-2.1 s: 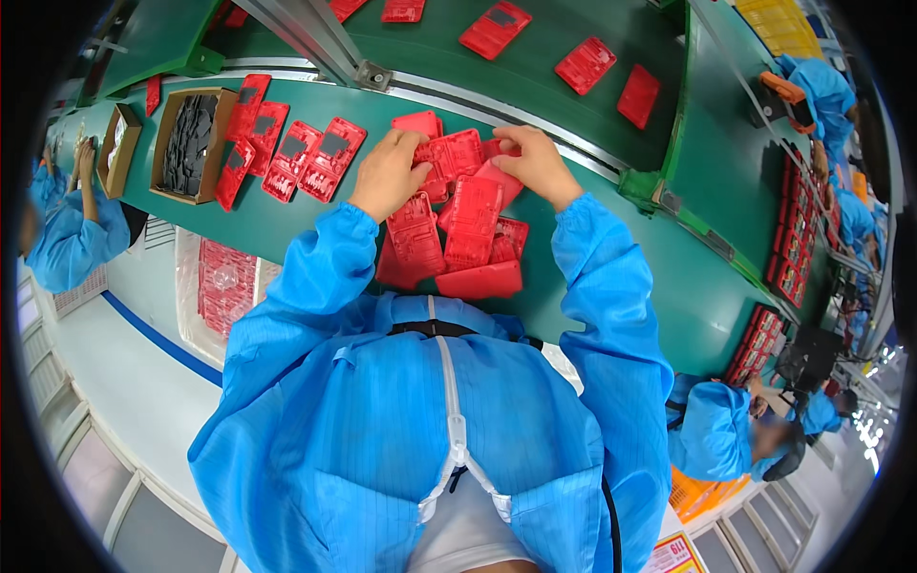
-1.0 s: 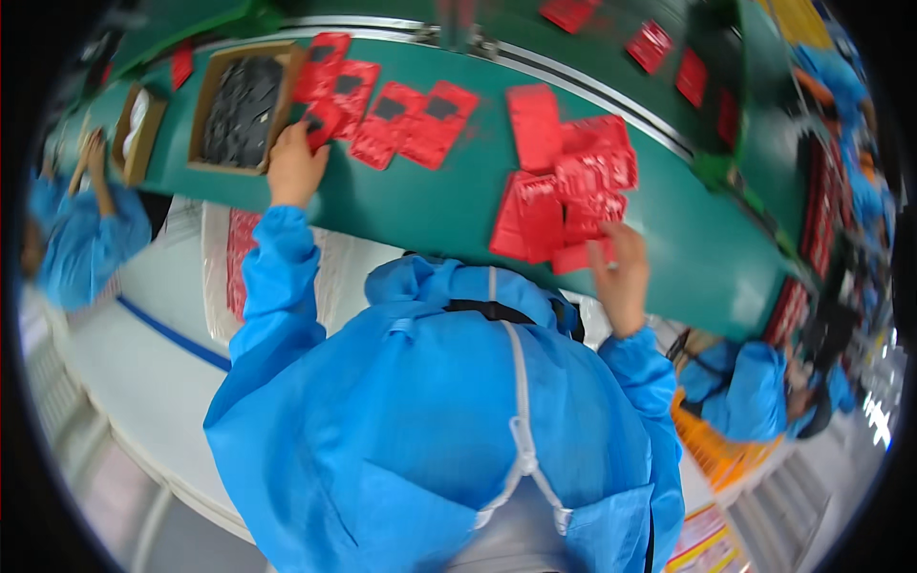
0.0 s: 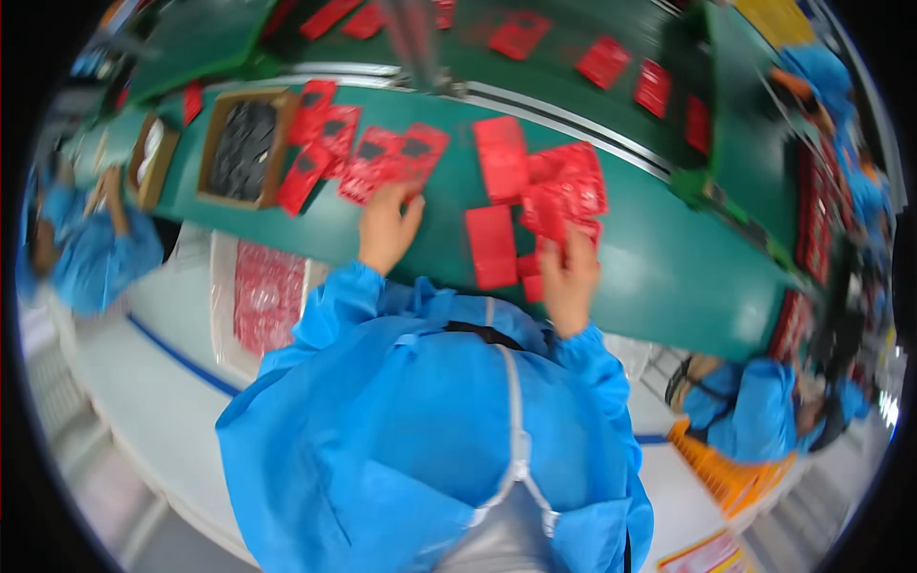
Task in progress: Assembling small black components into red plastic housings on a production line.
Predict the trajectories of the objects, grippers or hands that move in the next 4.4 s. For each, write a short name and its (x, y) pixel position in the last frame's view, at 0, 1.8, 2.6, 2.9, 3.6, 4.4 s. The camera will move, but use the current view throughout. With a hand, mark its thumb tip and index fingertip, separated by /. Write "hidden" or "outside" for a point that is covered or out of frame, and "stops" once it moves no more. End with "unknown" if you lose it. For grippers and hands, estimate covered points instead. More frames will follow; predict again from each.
red plastic housing: hidden hidden hidden hidden (494, 233) (529, 247)
small black component: hidden hidden hidden hidden (388, 189) (576, 288)
red housing with black insert: (415, 158) (415, 158) (403, 160) (397, 156) stops
left hand: (419, 201)/(415, 186) (444, 213)/(443, 200) (404, 187)/(391, 165) (273, 140)/(267, 124) (365, 177)/(379, 171) (555, 248)/(554, 234)
right hand: (552, 245)/(563, 223) (698, 147)/(693, 147) (545, 184)/(541, 173) (505, 235)/(498, 223) (437, 255)/(438, 237) (572, 290)/(576, 271)

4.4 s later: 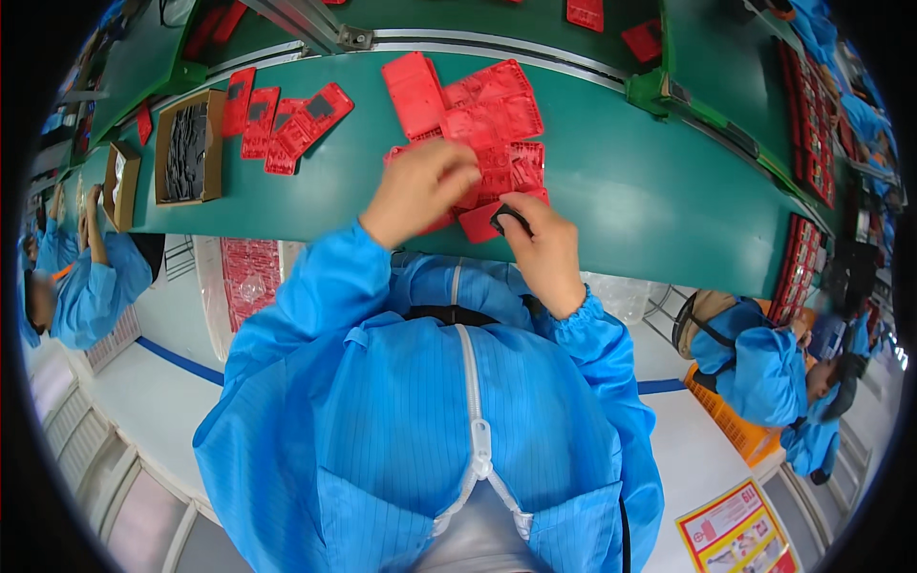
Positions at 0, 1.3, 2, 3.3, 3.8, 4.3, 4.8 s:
red plastic housing: (437, 179) (477, 164) (425, 190) (388, 162) (350, 118) (355, 130) (348, 137)
small black component: (509, 219) (514, 176) (415, 108) (429, 81) (397, 148) (394, 160) (385, 161)
left hand: (473, 176)/(470, 161) (478, 178)/(470, 142) (440, 172)/(454, 169) (345, 131)/(419, 112) (308, 113)/(388, 77) (304, 113)/(396, 93) (300, 121)/(392, 98)
right hand: (504, 222)/(505, 200) (541, 181)/(542, 168) (437, 111)/(440, 97) (450, 63)/(446, 62) (428, 141)/(421, 137) (418, 154)/(415, 151) (409, 161)/(412, 145)

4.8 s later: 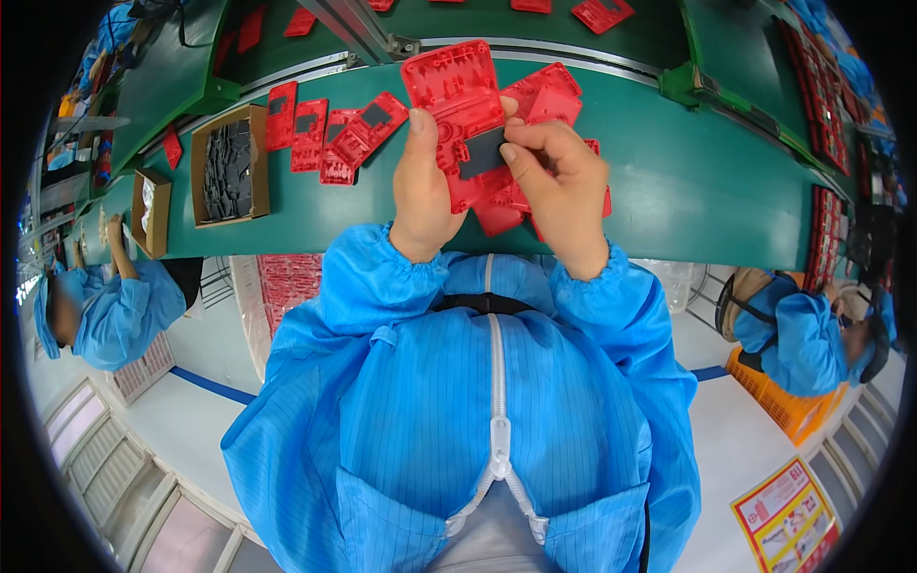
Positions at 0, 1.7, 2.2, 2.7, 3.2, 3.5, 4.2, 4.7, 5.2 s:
red plastic housing: (461, 123) (385, 161) (391, 144) (404, 102) (447, 80) (446, 88) (450, 103) (461, 116) (482, 119)
small black component: (483, 152) (385, 144) (385, 131) (399, 88) (444, 67) (444, 75) (447, 90) (461, 98) (483, 104)
bunch of red plastic housings: (553, 109) (542, 118) (554, 118) (612, 53) (622, 30) (638, 29) (670, 12) (670, 22) (670, 22)
left hand: (404, 108)/(490, 91) (384, 156)/(392, 158) (385, 144)/(371, 139) (389, 106)/(377, 102) (426, 87)/(416, 81) (428, 95)/(420, 89) (435, 109)/(430, 101) (437, 121)/(435, 114) (452, 122)/(444, 114)
right hand: (507, 152)/(509, 136) (528, 120)/(561, 97) (527, 127)/(560, 86) (603, 22)/outside outside (622, 19)/(646, 5) (661, 24)/outside (737, 134)/(746, 124) (699, 101)/(705, 96)

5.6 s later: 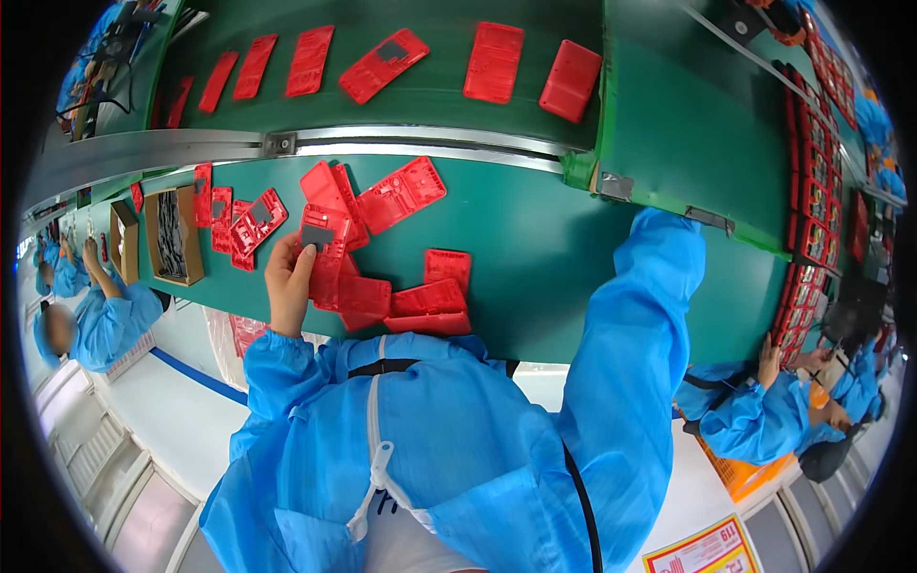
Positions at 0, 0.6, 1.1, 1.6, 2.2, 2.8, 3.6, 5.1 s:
red plastic housing: (322, 255) (326, 238) (306, 246) (287, 269) (280, 217) (288, 239) stops
small black component: (317, 236) (324, 224) (300, 234) (279, 258) (286, 242) (293, 227) stops
bunch of red plastic housings: (570, 80) (561, 71) (552, 73) (513, 72) (513, 72) (513, 72) (513, 72) hidden
left hand: (311, 246)/(307, 232) (316, 235)/(314, 217) (292, 246)/(293, 228) (277, 269)/(269, 252) (276, 246)/(263, 225) (202, 196)/(194, 182) (168, 224)/(171, 210) (487, 330)/(521, 309)
right hand: (657, 187)/(662, 179) (534, 87)/(580, 79) (583, 79)/(592, 71) (505, 93)/(512, 73) (338, 316)/(336, 298) (301, 317)/(307, 309) (304, 314)/(309, 304) (527, 380)/(526, 375)

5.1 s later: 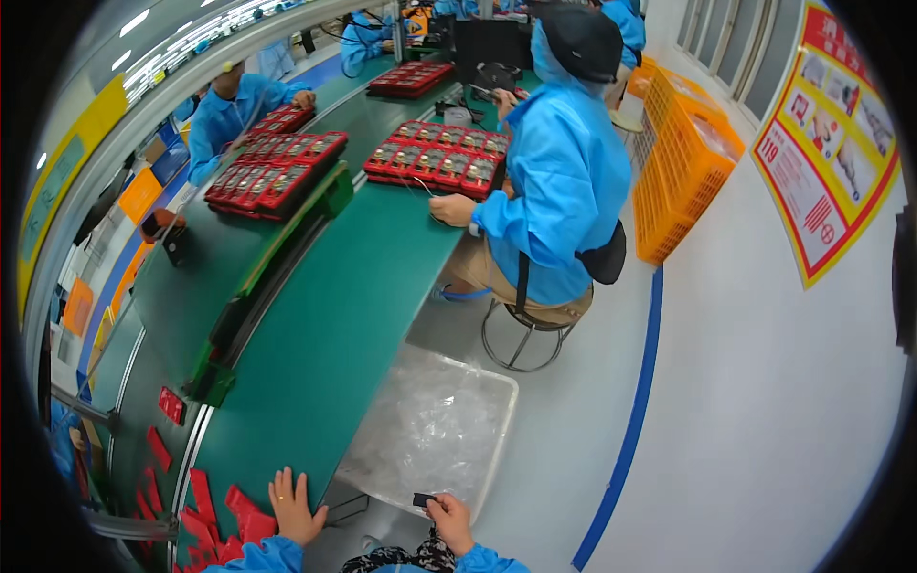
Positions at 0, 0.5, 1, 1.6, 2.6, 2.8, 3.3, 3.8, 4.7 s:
small black component: (424, 500) (428, 500) (424, 509) (406, 520) outside outside outside outside (210, 533)
left hand: (326, 513)/(301, 478) (322, 511)/(300, 478) (327, 513)/(307, 482) (333, 517)/(313, 486) outside outside outside outside (205, 553)/(206, 536)
right hand: (429, 503)/(428, 501) (433, 501)/(432, 501) (429, 507)/(429, 510) (410, 516)/(412, 521) outside outside outside outside (207, 528)/(211, 527)

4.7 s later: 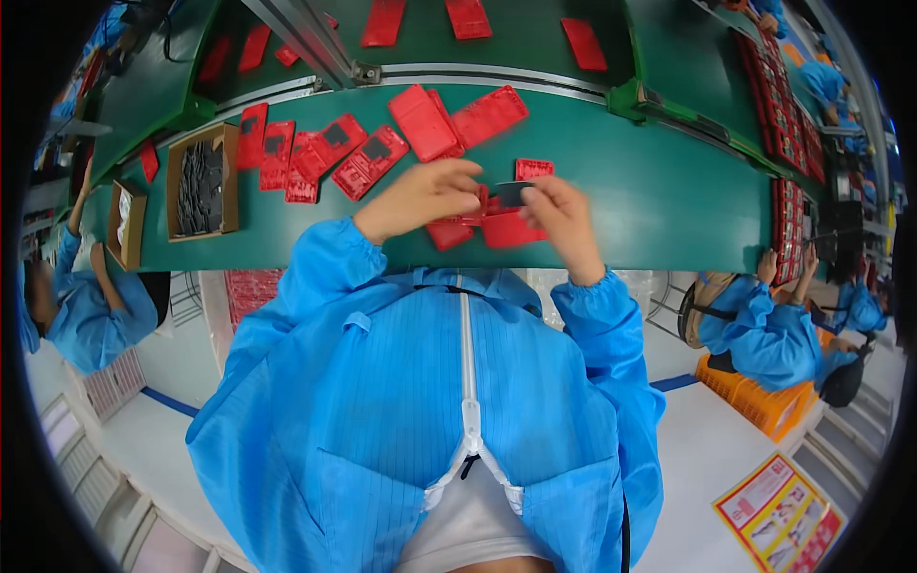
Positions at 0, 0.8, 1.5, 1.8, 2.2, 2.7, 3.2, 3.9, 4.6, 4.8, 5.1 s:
red plastic housing: (370, 162) (370, 162) (370, 162) (370, 162) (364, 135) (565, 16) (514, 19) (514, 19) (514, 19) (499, 16) (469, 7)
small black component: (375, 149) (375, 149) (375, 149) (375, 149) (375, 149) (375, 149) (375, 149) (375, 149) (375, 149) (507, 20) (474, 14)
small black component: (512, 193) (427, 162) (300, 150) (296, 150) (294, 200) (329, 225) stops
red plastic housing: (487, 116) (520, 62) (498, 55) (502, 53) (502, 53) (502, 53) (489, 55) (564, 20) (554, 20) stops
left hand: (471, 201)/(478, 177) (432, 162)/(442, 163) (302, 153)/(297, 145) (301, 151)/(298, 146) (298, 197)/(294, 192) (329, 224)/(326, 221) stops
right hand: (528, 194)/(520, 189) (520, 86)/(543, 62) (493, 72)/(521, 54) (413, 139)/(407, 132) (403, 153)/(392, 123) (552, 26)/(580, 26) (498, 78)/(502, 49) (561, 37)/(581, 30) (601, 48)/(611, 43) (508, 44)/(504, 37) (453, 72)/(458, 56)

